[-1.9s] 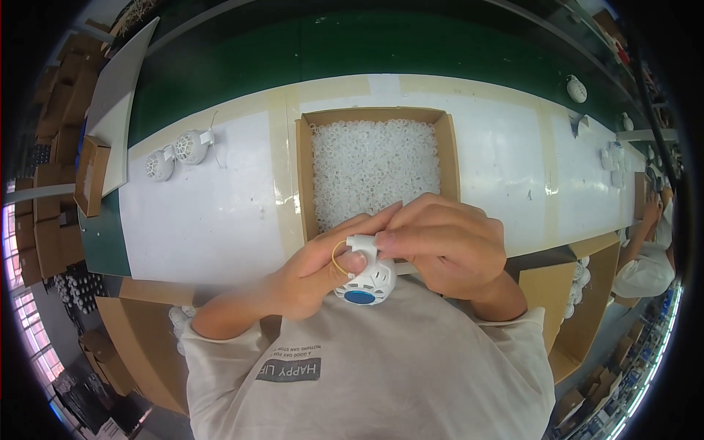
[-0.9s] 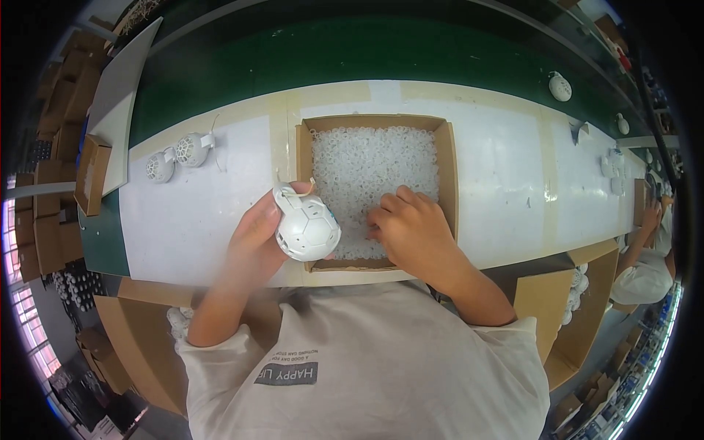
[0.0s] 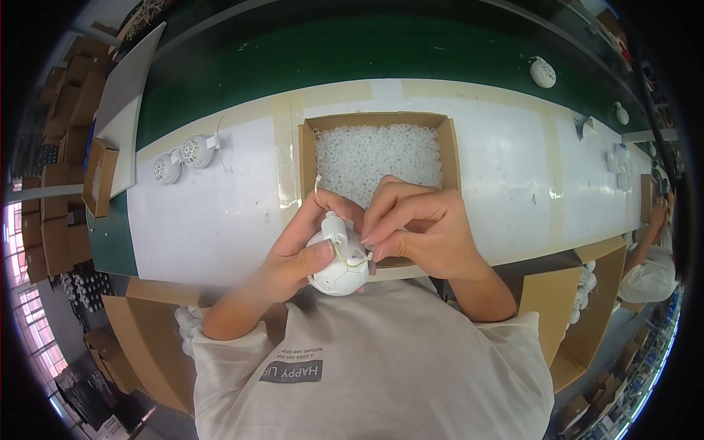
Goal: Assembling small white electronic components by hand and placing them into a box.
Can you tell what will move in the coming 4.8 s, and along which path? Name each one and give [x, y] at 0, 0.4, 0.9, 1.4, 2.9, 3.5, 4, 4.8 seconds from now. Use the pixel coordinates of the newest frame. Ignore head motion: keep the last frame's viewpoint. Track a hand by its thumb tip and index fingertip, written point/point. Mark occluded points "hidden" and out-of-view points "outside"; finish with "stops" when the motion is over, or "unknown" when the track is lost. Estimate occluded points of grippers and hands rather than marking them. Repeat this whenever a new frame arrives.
white round mini fan head with blue cap: [338, 262] [335, 239] [342, 234] [349, 253] [368, 251] [343, 231] [184, 353] hidden
white round mini fan head with blue cap: [542, 74] [542, 74] [542, 74] [542, 74] [542, 74] [542, 74] [542, 74] [363, 18]
small translucent plastic ring: [367, 246] [369, 237] [361, 223] [370, 221] [393, 227] hidden hidden hidden
left hand: [325, 244]/[351, 214] [321, 222]/[334, 192] [347, 230]/[352, 183] [356, 226]/[372, 203] [373, 235]/[373, 189] [351, 244]/[362, 194] [170, 336]/[159, 320] [361, 56]/[350, 30]
right hand: [368, 259]/[369, 242] [367, 253]/[366, 232] [367, 229]/[370, 210] [385, 218]/[383, 204] [389, 229]/[394, 210] [392, 237]/[386, 225] [384, 230]/[387, 224] [400, 211]/[401, 204]

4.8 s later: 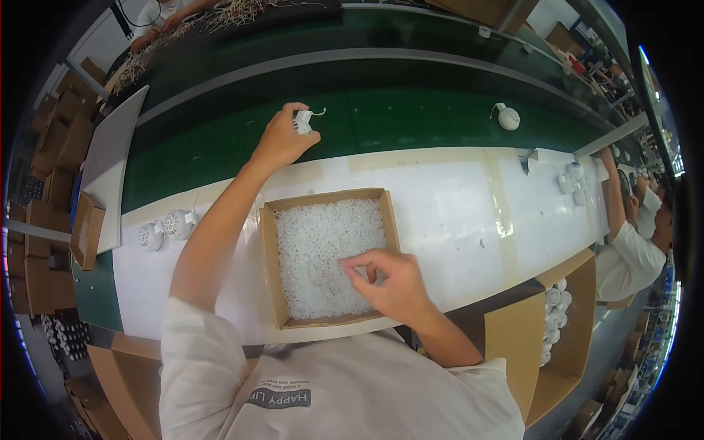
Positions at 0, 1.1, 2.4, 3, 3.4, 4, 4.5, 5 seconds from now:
white round mini fan head with blue cap: [300, 123] [280, 278] [311, 288] [326, 296] [260, 282] [265, 309] [286, 318] [292, 324]
left hand: [316, 136]/[307, 110] [296, 293]/[303, 256] [332, 283]/[312, 244] [339, 298]/[329, 241] [279, 284]/[267, 237] [244, 292]/[289, 247] [269, 311]/[308, 260] [293, 329]/[317, 280]
right hand: [351, 274]/[352, 268] [336, 256]/[334, 247] [326, 278]/[332, 266] [347, 273]/[350, 268] [339, 262]/[342, 254] [337, 263]/[336, 259] [331, 279]/[327, 268] [332, 274]/[328, 263]

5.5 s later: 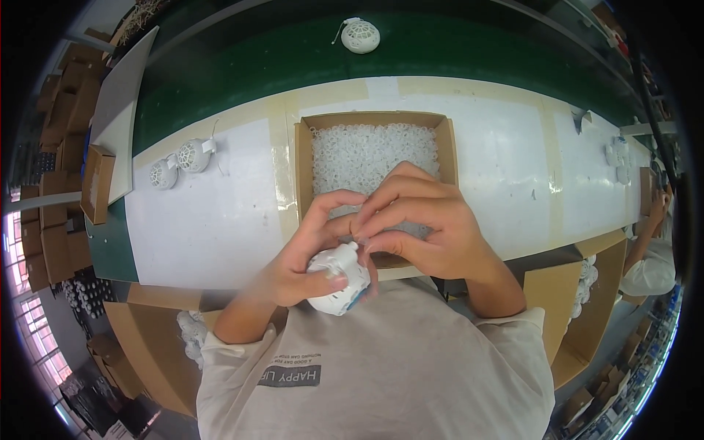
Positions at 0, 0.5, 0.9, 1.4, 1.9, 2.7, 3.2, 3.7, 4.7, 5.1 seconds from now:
white round mini fan head with blue cap: [339, 280] [342, 261] [345, 280] [360, 283] hidden hidden hidden hidden hidden hidden
white round mini fan head with blue cap: [360, 36] [360, 36] [360, 36] [360, 36] [360, 36] [232, 60] [276, 180] [329, 239] [340, 259] [350, 250]
small translucent plastic ring: hidden hidden hidden hidden hidden hidden [380, 189] [387, 190] [377, 210] [373, 228]
left hand: [344, 285]/[367, 201] [344, 252]/[341, 223] [327, 235]/[353, 239] [355, 241]/[367, 242] [175, 323]/[159, 315] [240, 69]/[224, 51] [252, 162]/[253, 116] [338, 227]/[344, 188] [355, 256]/[366, 183] [373, 253]/[362, 172]
right hand: [372, 240]/[368, 227] [366, 232]/[363, 221] [373, 245]/[369, 232] [395, 242]/[394, 237] [384, 212]/[387, 206] [397, 202]/[398, 200] [389, 193]/[387, 186] [391, 196]/[389, 180] [384, 218]/[379, 203] [388, 226]/[381, 214]

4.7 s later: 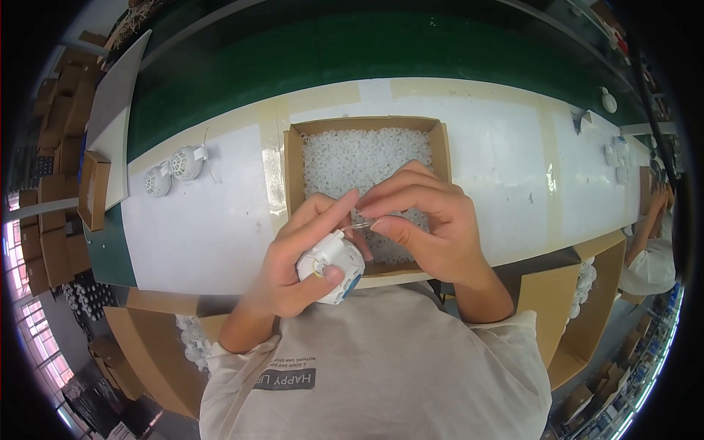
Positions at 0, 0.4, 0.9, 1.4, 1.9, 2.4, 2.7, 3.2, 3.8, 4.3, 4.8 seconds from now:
white round mini fan head with blue cap: [331, 268] [342, 259] [346, 288] [353, 293] [351, 297] [357, 271] [360, 273] [330, 259] [307, 217] [309, 225] [322, 224]
small translucent plastic ring: [366, 221] [362, 238] [364, 255] [369, 259] [375, 263] hidden hidden hidden hidden hidden hidden
left hand: [343, 269]/[354, 193] [363, 263]/[351, 182] [325, 267]/[365, 187] [329, 221]/[381, 183] [327, 245]/[372, 171] [357, 337]/[357, 165] [382, 341]/[404, 221] [338, 289]/[334, 180] [296, 215]/[296, 176] [301, 213]/[304, 196] [327, 221]/[325, 209]
right hand: [374, 229]/[368, 214] [378, 236]/[370, 225] [368, 254]/[359, 247] [379, 251]/[380, 243] [380, 261]/[383, 254] [369, 297]/[359, 255] [371, 298]/[360, 259] [379, 234]/[374, 204] [394, 208]/[393, 207] [399, 194]/[396, 189] [383, 217]/[377, 203]

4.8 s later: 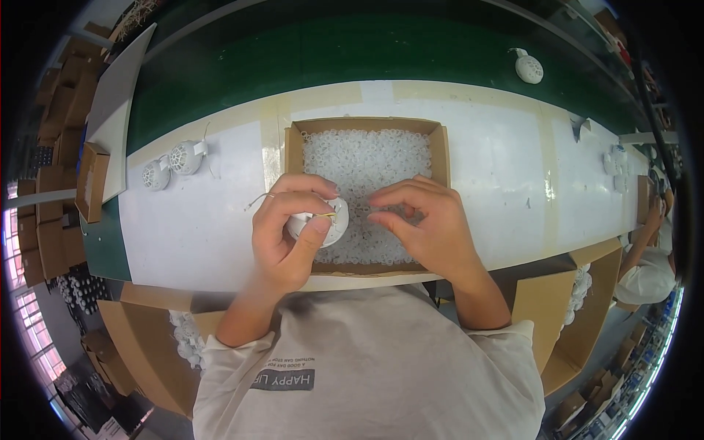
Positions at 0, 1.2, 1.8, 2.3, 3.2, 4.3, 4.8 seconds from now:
white round mini fan head with blue cap: [322, 220] [337, 234] [353, 264] [320, 255] hidden hidden hidden
white round mini fan head with blue cap: [529, 69] [529, 69] [529, 69] [529, 69] [529, 69] [395, 215] [388, 237]
small translucent plastic ring: [371, 209] [361, 223] [371, 231] hidden hidden hidden hidden
small translucent plastic ring: hidden hidden hidden hidden hidden [424, 186] [410, 204]
left hand: [327, 219]/[325, 207] [363, 242]/[346, 184] [381, 273]/[358, 178] [332, 264]/[309, 183] [350, 60]/[335, 34] [402, 240]/[396, 166] [395, 245]/[393, 163]
right hand: [381, 218]/[376, 204] [368, 235]/[365, 215] [380, 230]/[379, 225] [364, 233]/[364, 212] [363, 207]/[360, 203] [429, 192]/[425, 172] [410, 210]/[408, 194]

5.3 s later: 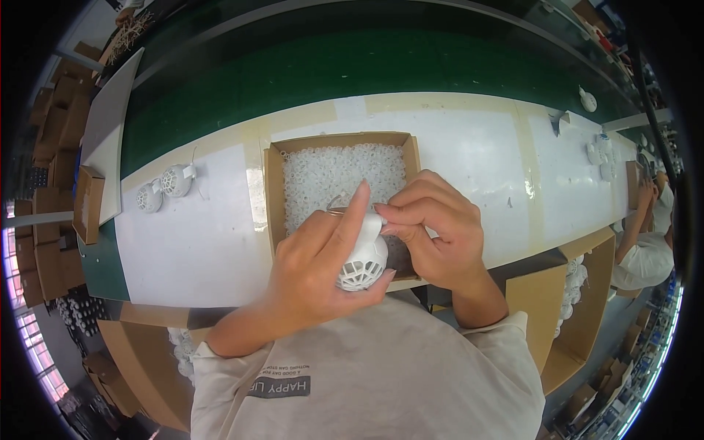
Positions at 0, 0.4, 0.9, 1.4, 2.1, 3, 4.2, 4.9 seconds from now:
white round mini fan head with blue cap: [362, 258] [345, 251] [301, 268] [290, 270] [292, 286] [299, 281] [310, 278] [308, 296]
small translucent plastic ring: hidden hidden hidden [349, 219] [338, 236] [346, 250] [350, 235] hidden
left hand: [378, 268]/[367, 184] [358, 266]/[357, 192] [284, 247]/[326, 204] [273, 247]/[321, 205] [298, 273]/[330, 253] [313, 271]/[317, 242] [329, 280]/[330, 253] [322, 306]/[328, 275]
right hand: [382, 227]/[382, 213] [379, 228]/[375, 212] [363, 222]/[364, 219] [361, 222]/[358, 213] [347, 240]/[343, 227] [349, 253]/[345, 243] [361, 240]/[351, 226] [352, 254]/[335, 246]

